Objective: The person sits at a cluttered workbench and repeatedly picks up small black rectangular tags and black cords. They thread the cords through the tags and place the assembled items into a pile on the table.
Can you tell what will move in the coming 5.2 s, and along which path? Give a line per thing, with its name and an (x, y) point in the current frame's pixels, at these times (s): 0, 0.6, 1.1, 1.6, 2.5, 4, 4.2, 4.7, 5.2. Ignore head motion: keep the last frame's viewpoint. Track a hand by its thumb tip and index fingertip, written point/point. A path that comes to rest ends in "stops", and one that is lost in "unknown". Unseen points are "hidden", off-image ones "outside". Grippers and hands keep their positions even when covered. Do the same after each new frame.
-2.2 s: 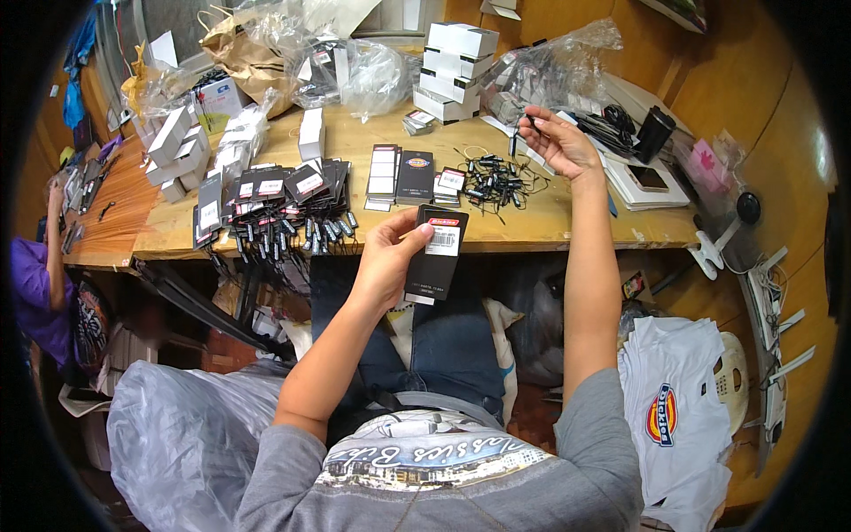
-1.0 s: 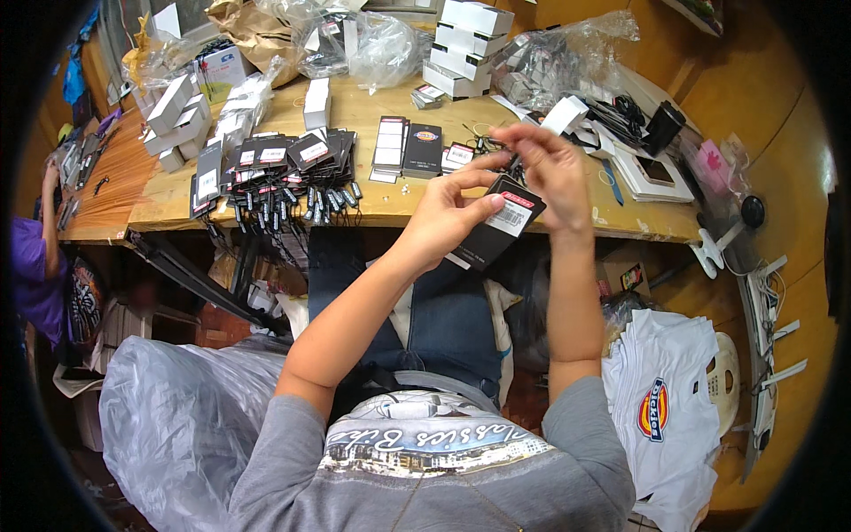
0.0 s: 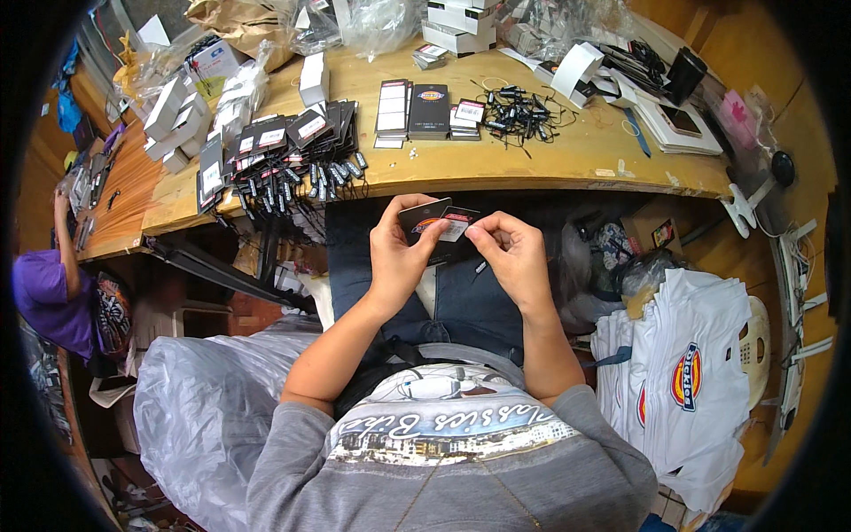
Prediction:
black tag set with barcode label: (436, 222) (459, 232) (448, 221) (469, 222) (452, 231) (445, 257) (454, 256) (443, 275) (458, 243)
black cord with plastic seal: (481, 267) (485, 283) (490, 251) (495, 246) (487, 253) (472, 248) (475, 243) (467, 247) (475, 222)
left hand: (444, 221)/(432, 205) (443, 240)/(452, 226) (429, 230)/(435, 211) (426, 246)/(459, 215) (428, 237)/(441, 228) (436, 231)/(447, 220) (449, 241)/(453, 217) (455, 244)/(459, 224) (459, 211)/(464, 209)
right hand: (471, 232)/(473, 235) (469, 231)/(470, 235) (468, 233)/(474, 234) (471, 229)/(478, 231) (463, 237)/(468, 238) (481, 253)/(479, 240) (484, 249)/(485, 237) (479, 251)/(481, 242) (484, 226)/(474, 232)

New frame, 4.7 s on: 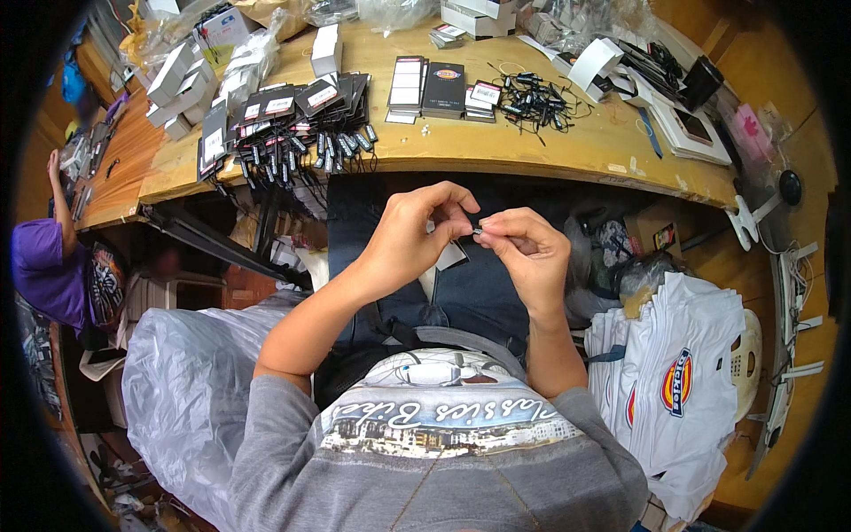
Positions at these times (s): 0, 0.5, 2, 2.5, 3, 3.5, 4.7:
black tag set with barcode label: (449, 257) (464, 226) (299, 97) (317, 90) hidden hidden hidden
black cord with plastic seal: (476, 230) (483, 206) (363, 152) (355, 135) hidden hidden hidden
black logo tag: (444, 88) (444, 88) (444, 88) (444, 88) (442, 92) (446, 72) (453, 116)
long white label tag: hidden (406, 83) (406, 83) (406, 83) (405, 85) (407, 55) (450, 155)
small barcode tag: hidden (484, 95) (484, 95) (484, 95) (484, 95) (484, 95) (465, 92)
left hand: (463, 226)/(469, 206) (467, 193)/(472, 191) (295, 84)/(311, 71) (313, 75)/(332, 74) (401, 94)/(398, 56) (402, 42)/(399, 18) (441, 79)/(437, 80)
right hand: (488, 235)/(490, 226) (493, 211)/(481, 216) (419, 199)/(408, 187) (379, 172)/(375, 159) (452, 85)/(460, 60) (452, 46)/(463, 34) (475, 80)/(484, 72)

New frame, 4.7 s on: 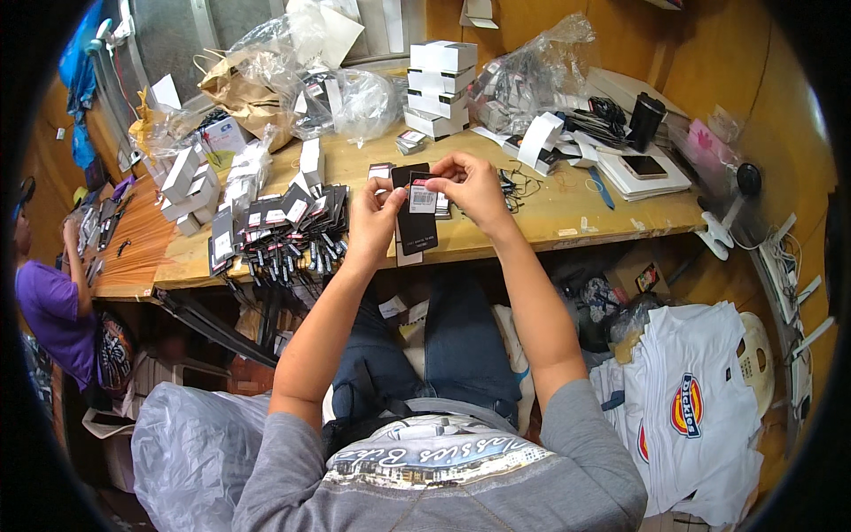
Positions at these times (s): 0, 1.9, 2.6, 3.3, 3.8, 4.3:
black logo tag: (416, 217) (471, 269) (448, 315) (405, 288) (422, 294) (411, 281)
long white label tag: (408, 253) (441, 298) (420, 341) (384, 284) hidden hidden
small barcode tag: (423, 196) (489, 250) (466, 303) (432, 287) (439, 287) (441, 286)
black cord with plastic seal: hidden (505, 188) (486, 247) (450, 326) (448, 325) (453, 319)
left hand: (401, 188)/(398, 189) (475, 236)/(479, 227) (454, 295)/(456, 289) (421, 283)/(406, 267) (425, 297)/(424, 279) (414, 294)/(418, 270)
right hand: (428, 184)/(435, 176) (511, 167)/(492, 158) (547, 173)/(540, 156) (447, 288)/(452, 285) (445, 293)/(451, 295) (449, 286)/(451, 286)

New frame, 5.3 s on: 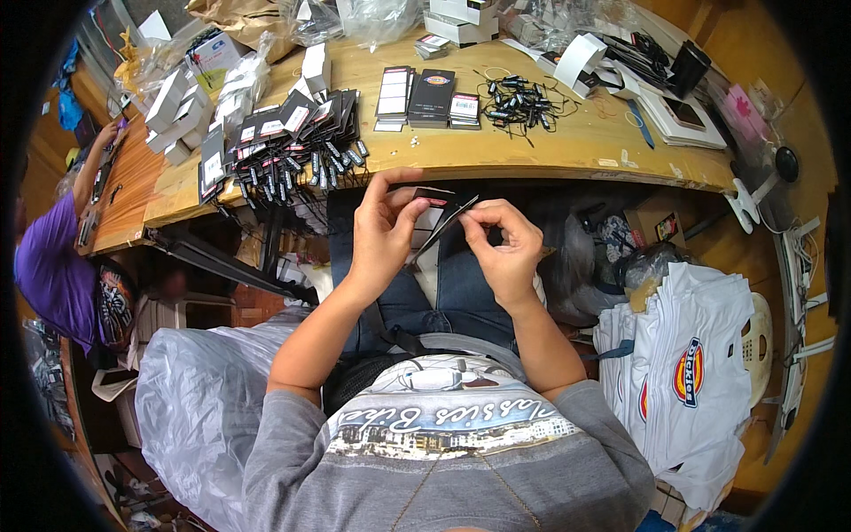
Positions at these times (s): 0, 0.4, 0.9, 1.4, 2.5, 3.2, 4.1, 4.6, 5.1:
black logo tag: (443, 229) (453, 217) (459, 222) (455, 224) (407, 266) hidden (460, 248) (473, 208) (469, 208)
long white label tag: (432, 197) (449, 208) (455, 216) (450, 219) (413, 238) hidden hidden hidden hidden
small barcode tag: (463, 209) hidden hidden hidden (442, 245) hidden hidden hidden (476, 207)
black cord with plastic seal: (495, 235) (491, 239) (487, 241) (482, 243) (477, 233) (472, 228) (484, 216) (485, 186) (490, 185)
left hand: (422, 201)/(424, 181) (437, 216)/(438, 206) (434, 237)/(447, 226) (433, 233)/(439, 223) (417, 199)/(421, 198) (455, 224)/(449, 205) (478, 227)/(475, 188) (479, 229)/(484, 193) (471, 220)/(466, 201)
right hand: (468, 219)/(474, 216) (465, 224)/(475, 220) (462, 231)/(471, 230) (456, 233)/(465, 229) (482, 238)/(475, 219) (481, 235)/(478, 218) (490, 222)/(491, 214) (486, 187)/(494, 189) (486, 183)/(493, 184)

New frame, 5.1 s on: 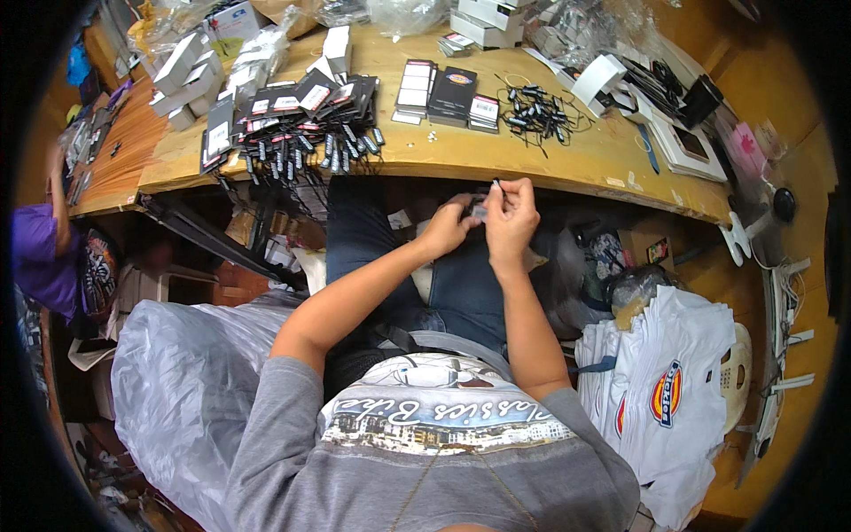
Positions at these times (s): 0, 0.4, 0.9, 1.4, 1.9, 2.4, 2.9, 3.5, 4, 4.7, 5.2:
black logo tag: (472, 210) (311, 161) (313, 93) hidden hidden hidden hidden hidden hidden hidden hidden
small barcode tag: (479, 210) (313, 158) (316, 99) hidden hidden hidden hidden hidden hidden hidden hidden
black cord with plastic seal: (500, 190) (391, 212) hidden hidden hidden hidden hidden hidden hidden hidden hidden
black logo tag: (453, 93) (453, 93) (453, 93) (451, 97) (464, 56) (442, 94) (463, 165) (469, 196) (485, 198) (501, 223) (451, 222)
long white label tag: (416, 85) (416, 85) (416, 85) (413, 89) (433, 56) (433, 150) (441, 207) (442, 234) (455, 234) (454, 251) (441, 260)
small barcode tag: (484, 110) (484, 110) (484, 110) (484, 110) (484, 110) (483, 111) (475, 149) (480, 183) (499, 182) (515, 217) (458, 203)
black cord with plastic seal: hidden hidden hidden hidden hidden hidden hidden (556, 94) (584, 72) (533, 167) (623, 210)
left hand: (474, 223)/(471, 203) (286, 149)/(316, 134) (289, 61)/(310, 53) (412, 97)/(415, 58) (430, 29)/(423, 19) (428, 60)/(426, 57) (461, 139)/(459, 134) (468, 164)/(470, 157) (487, 164)/(489, 157) (505, 204)/(507, 194) (447, 194)/(447, 182)
right hand: (497, 188)/(503, 190) (424, 240)/(423, 228) (323, 173)/(324, 156) (458, 99)/(471, 74) (474, 38)/(477, 24) (486, 109)/(496, 95) (483, 136)/(500, 131) (555, 87)/(560, 86) (588, 65)/(586, 61) (594, 143)/(590, 127) (627, 194)/(625, 182)

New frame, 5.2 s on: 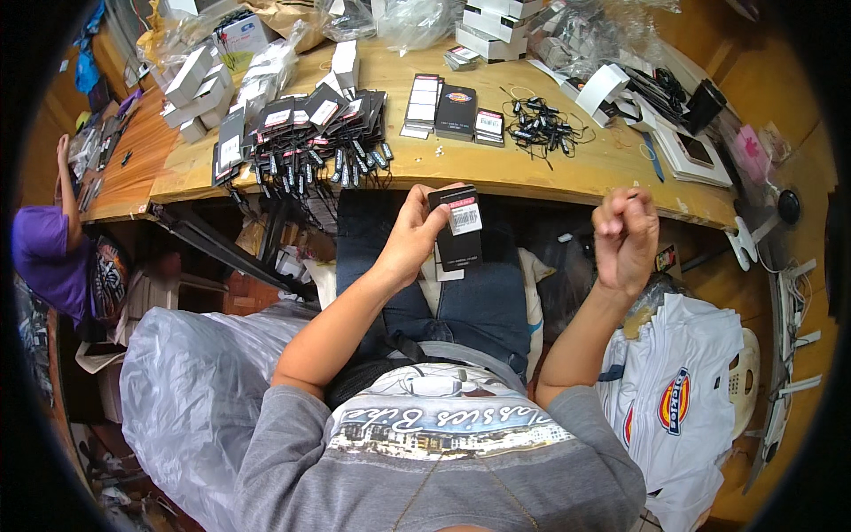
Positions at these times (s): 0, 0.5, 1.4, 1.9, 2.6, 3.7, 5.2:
black logo tag: (457, 234) (446, 219) (464, 217) (464, 234) (449, 258) (475, 237) (436, 231)
long white label tag: (448, 271) hidden hidden hidden (457, 241) (469, 230) (440, 221)
small barcode tag: (464, 215) (476, 223) (472, 231) (466, 242) hidden hidden (463, 243)
black cord with plastic seal: (625, 219) (490, 267) (508, 246) (503, 250) (497, 254) (499, 269) (489, 250)
left hand: (453, 207)/(453, 195) (464, 217)/(458, 196) (453, 223)/(452, 211) (449, 244)/(468, 219) (458, 237)/(457, 230) (449, 241)/(451, 232) (414, 203)/(409, 206)
right hand: (628, 203)/(626, 192) (489, 230)/(495, 228) (483, 231)/(491, 232) (485, 230)/(495, 234) (473, 249)/(481, 248) (475, 250)/(490, 247) (488, 256)/(485, 246)

